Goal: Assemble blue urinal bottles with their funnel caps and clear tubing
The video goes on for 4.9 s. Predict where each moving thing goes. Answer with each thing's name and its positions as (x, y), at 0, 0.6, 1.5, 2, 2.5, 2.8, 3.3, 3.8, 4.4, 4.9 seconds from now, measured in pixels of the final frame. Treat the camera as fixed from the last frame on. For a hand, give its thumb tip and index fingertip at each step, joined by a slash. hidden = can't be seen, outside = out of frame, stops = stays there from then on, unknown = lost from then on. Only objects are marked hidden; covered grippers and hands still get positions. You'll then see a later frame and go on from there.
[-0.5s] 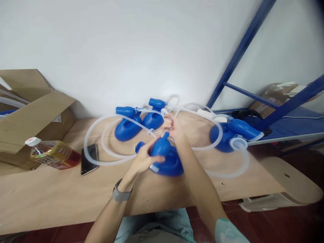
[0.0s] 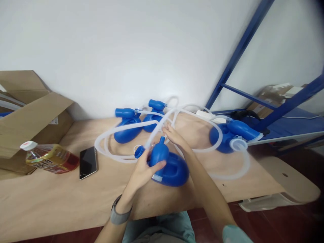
blue funnel cap: (159, 157) (141, 174) (112, 166) (111, 173) (116, 174) stops
blue urinal bottle: (173, 169) (167, 165) (165, 158) (166, 155) (175, 150) (177, 151) (178, 155) (176, 158) stops
clear tubing with connector: (98, 143) (110, 162) (115, 214) stops
small white plastic ring: (138, 148) (138, 148) (138, 148) (138, 148) (138, 148) (138, 148) (141, 141) (150, 151) (152, 149) (154, 149)
left hand: (165, 161)/(156, 143) (141, 170)/(144, 149) (118, 166)/(113, 152) (116, 177)/(115, 161) (76, 178)/(79, 169) (135, 141)/(136, 138) (140, 141)/(139, 143) (150, 150)/(154, 144) (150, 152)/(154, 147) (149, 150)/(149, 145)
right hand: (159, 127)/(157, 125) (168, 147)/(164, 152) (166, 147)/(167, 144) (169, 144)/(170, 143) (174, 141)/(175, 141) (173, 142)/(176, 142) (173, 145)/(175, 144) (172, 151)/(175, 148) stops

